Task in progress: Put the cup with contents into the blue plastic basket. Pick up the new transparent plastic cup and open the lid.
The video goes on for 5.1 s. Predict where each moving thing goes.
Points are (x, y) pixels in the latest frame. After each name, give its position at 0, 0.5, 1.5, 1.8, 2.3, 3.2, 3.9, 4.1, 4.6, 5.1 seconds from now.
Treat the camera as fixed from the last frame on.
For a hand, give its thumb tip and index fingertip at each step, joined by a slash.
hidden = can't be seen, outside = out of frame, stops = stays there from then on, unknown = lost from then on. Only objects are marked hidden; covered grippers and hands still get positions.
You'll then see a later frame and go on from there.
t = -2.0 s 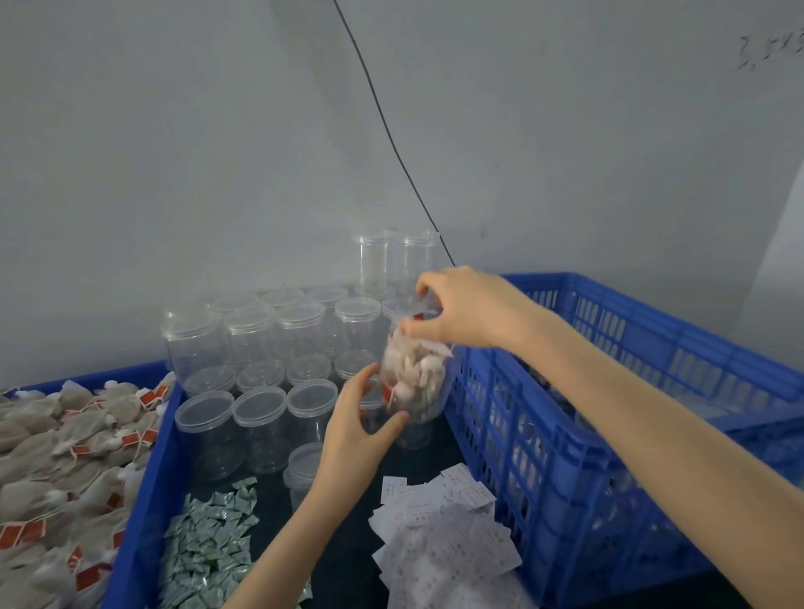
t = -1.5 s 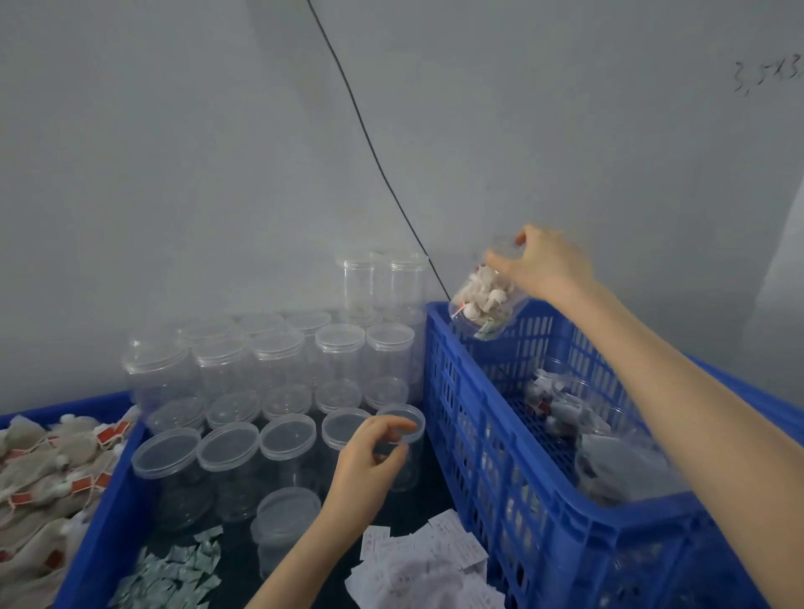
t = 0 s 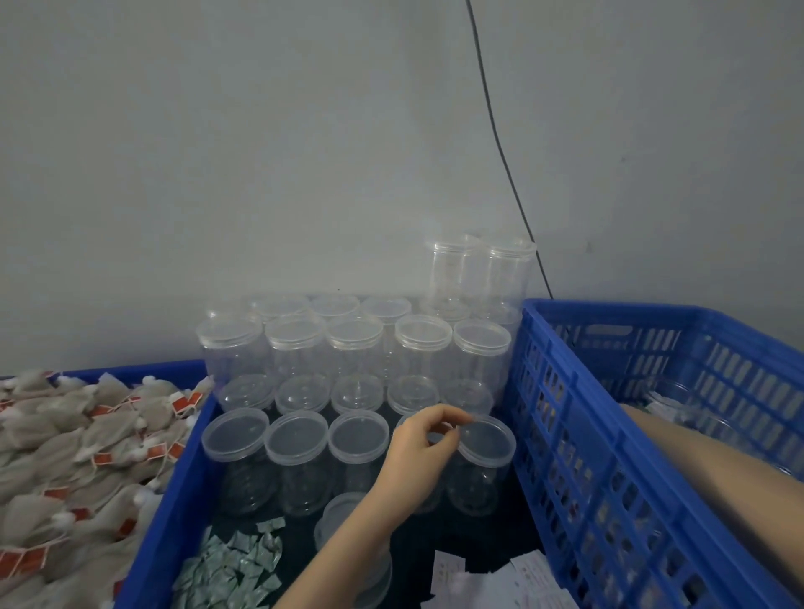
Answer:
clear plastic cup: (242, 466) (242, 466) (243, 484) (245, 481) (235, 445) (334, 510) (396, 495) (379, 516) (351, 533) (343, 539)
clear plastic lid: (235, 433) (235, 433) (232, 450) (233, 451) (221, 413) (304, 462) (368, 454) (344, 481) (317, 505) (305, 517)
left hand: (455, 432)/(475, 424) (341, 381)/(357, 364) (254, 471)/(228, 426) (256, 465)/(226, 425) (254, 430)/(209, 388) (308, 495)/(344, 405) (352, 502)/(362, 430) (346, 495)/(360, 412) (360, 458)/(333, 418) (358, 509)/(344, 439)

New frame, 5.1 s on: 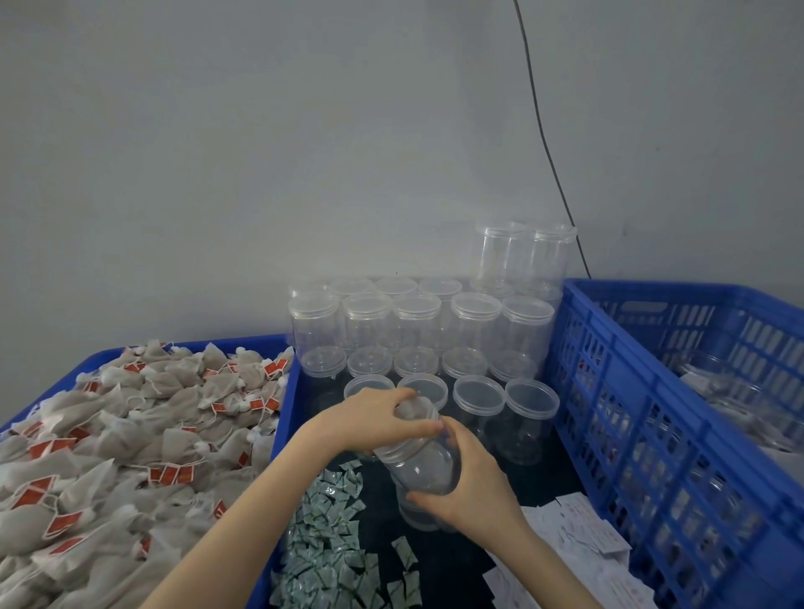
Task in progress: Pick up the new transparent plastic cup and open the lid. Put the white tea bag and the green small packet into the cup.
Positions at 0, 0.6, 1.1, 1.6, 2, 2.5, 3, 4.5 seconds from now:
clear plastic cup: (423, 462) (435, 461) (463, 461) (515, 469) (506, 485) (481, 498) (377, 502) (317, 531)
clear plastic lid: (408, 427) (404, 422) (414, 411) (427, 442) (425, 456) stops
left hand: (444, 427)/(421, 385) (439, 391)/(406, 386) (441, 410)/(425, 372) (454, 454)/(433, 422) (443, 472)/(435, 433) (432, 454)/(438, 423) (289, 437)/(286, 424) (234, 398)/(231, 399)
right hand: (404, 499)/(432, 413) (415, 496)/(450, 412) (436, 498)/(466, 417) (488, 493)/(520, 438) (481, 512)/(514, 450) (457, 535)/(486, 459) (351, 539)/(380, 457) (282, 578)/(327, 479)

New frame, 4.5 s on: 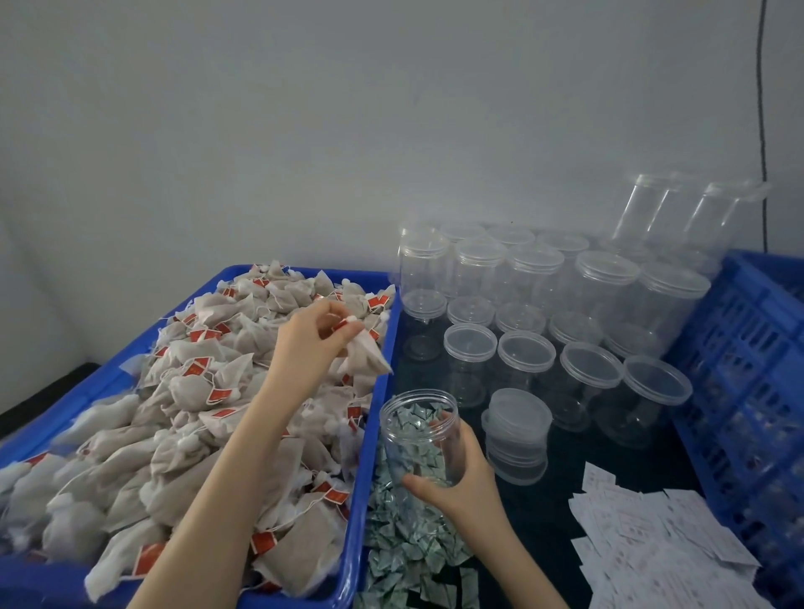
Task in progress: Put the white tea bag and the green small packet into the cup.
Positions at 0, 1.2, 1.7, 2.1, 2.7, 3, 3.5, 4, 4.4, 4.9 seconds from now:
clear plastic cup: (422, 455) (429, 453) (424, 451) (424, 451) (425, 451) (432, 447) (436, 445) (428, 447) (431, 446) (440, 441)
white tea bag: (364, 352) (411, 460) (407, 458) (406, 457) (409, 455) hidden hidden hidden hidden hidden
white tea bag: hidden hidden hidden hidden (424, 389) (438, 451) (443, 452) (438, 455) hidden hidden
white tea bag: hidden hidden hidden hidden hidden hidden hidden (406, 350) (444, 447) (453, 443)
left hand: (359, 318)/(357, 318) (330, 453)/(344, 428) (322, 422)/(333, 409) (333, 378)/(337, 382) (407, 368)/(417, 367) (365, 396)/(377, 386) (344, 419)/(349, 411) (400, 345)/(399, 333) (394, 354)/(403, 353) (338, 435)/(351, 428)
right hand: (392, 486)/(431, 411) (401, 487)/(435, 414) (396, 487)/(432, 413) (396, 485)/(433, 411) (396, 478)/(432, 408) (407, 478)/(439, 413) (413, 474)/(441, 411) (402, 480)/(435, 410) (405, 477)/(440, 410) (413, 472)/(447, 405)

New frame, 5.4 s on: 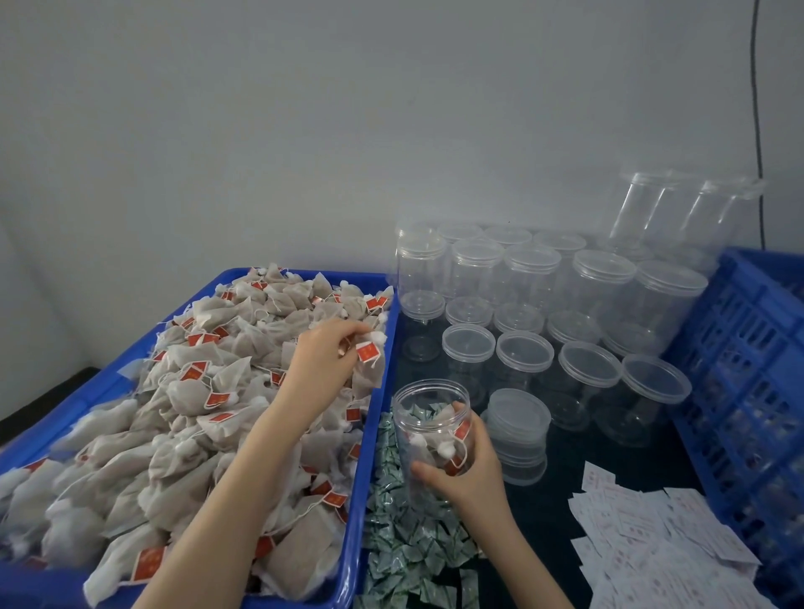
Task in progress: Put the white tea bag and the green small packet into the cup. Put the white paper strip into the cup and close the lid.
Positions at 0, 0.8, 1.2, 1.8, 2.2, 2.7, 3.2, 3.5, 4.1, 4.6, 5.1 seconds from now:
clear plastic cup: (433, 442) (431, 440) (431, 441) (430, 444) (428, 447) (452, 446) (504, 451) (521, 459) (540, 468) (541, 474) (542, 477)
white tea bag: (368, 348) (437, 435) (437, 436) (435, 442) hidden hidden hidden hidden hidden hidden hidden
white tea bag: hidden hidden hidden (379, 351) (432, 407) (458, 436) (506, 439) (523, 447) (543, 454) stops
small green packet: hidden hidden hidden hidden hidden hidden hidden hidden hidden (451, 467) (468, 408)
left hand: (358, 341)/(370, 322) (346, 432)/(350, 411) (330, 464)/(332, 444) (367, 339)/(381, 333) (426, 387)/(438, 382) (456, 411)/(438, 439) (473, 404)/(490, 385) (454, 439)/(465, 428) (432, 468)/(431, 468) (447, 460)/(450, 454) (463, 399)/(471, 395)
right hand: (405, 475)/(441, 407) (403, 477)/(440, 404) (403, 479)/(439, 406) (404, 480)/(440, 409) (399, 482)/(437, 410) (423, 477)/(458, 405) (470, 479)/(514, 417) (489, 484)/(530, 423) (511, 492)/(548, 431) (514, 494)/(549, 436) (511, 498)/(548, 439)

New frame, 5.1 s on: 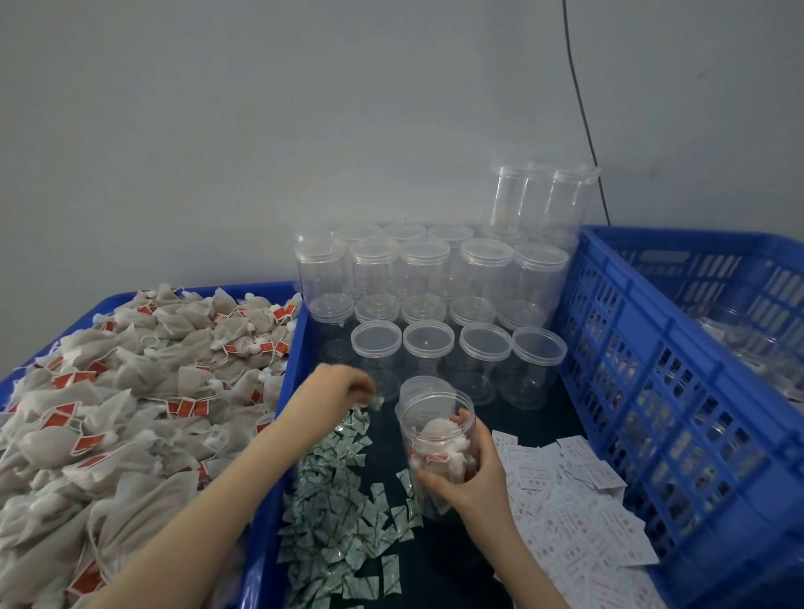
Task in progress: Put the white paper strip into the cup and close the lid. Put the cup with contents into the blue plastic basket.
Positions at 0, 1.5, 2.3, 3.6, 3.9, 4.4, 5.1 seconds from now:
clear plastic cup: (441, 452) (580, 435) (578, 440) (514, 397) (514, 406) (643, 261) (668, 273)
small green packet: (374, 402) (596, 432) (596, 437) hidden hidden hidden hidden
left hand: (368, 393)/(377, 389) (533, 459)/(524, 464) (512, 360)/(515, 359) (531, 411)/(480, 308) (524, 410)/(468, 310) (544, 354)/(554, 335) (544, 365)/(563, 358)
right hand: (411, 478)/(446, 416) (549, 460)/(588, 400) (545, 468)/(583, 410) (491, 360)/(524, 302) (485, 390)/(487, 351) (619, 206)/(629, 195) (649, 249)/(684, 236)

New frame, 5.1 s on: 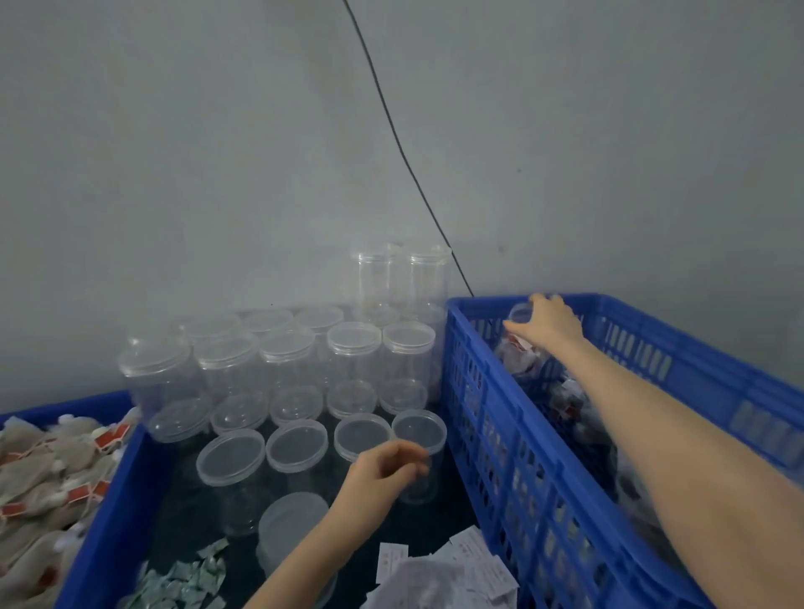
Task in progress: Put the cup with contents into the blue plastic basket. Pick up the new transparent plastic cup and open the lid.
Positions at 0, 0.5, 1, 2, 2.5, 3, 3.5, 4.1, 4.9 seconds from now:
clear plastic cup: (524, 342) (517, 360) hidden hidden hidden hidden hidden hidden hidden
clear plastic cup: (239, 488) (239, 488) (239, 488) (239, 488) (241, 489) (214, 471) (276, 524) (282, 529) (287, 548)
clear plastic lid: (231, 456) (231, 456) (231, 456) (231, 456) (233, 454) (204, 429) (259, 464) (260, 473) (261, 494)
left hand: (413, 467)/(429, 458) (421, 467)/(434, 459) (414, 464)/(427, 455) (370, 442)/(385, 433) (254, 483)/(224, 438) (229, 444)/(187, 413) (248, 501)/(251, 440) (297, 491)/(248, 464) (291, 495)/(257, 438)
right hand: (503, 321)/(531, 306) (500, 364)/(520, 346) (496, 376)/(510, 362) (422, 316)/(427, 312) (304, 463)/(308, 453) (269, 537)/(263, 497) (241, 567)/(273, 478) (221, 571)/(296, 463) (231, 608)/(298, 492)

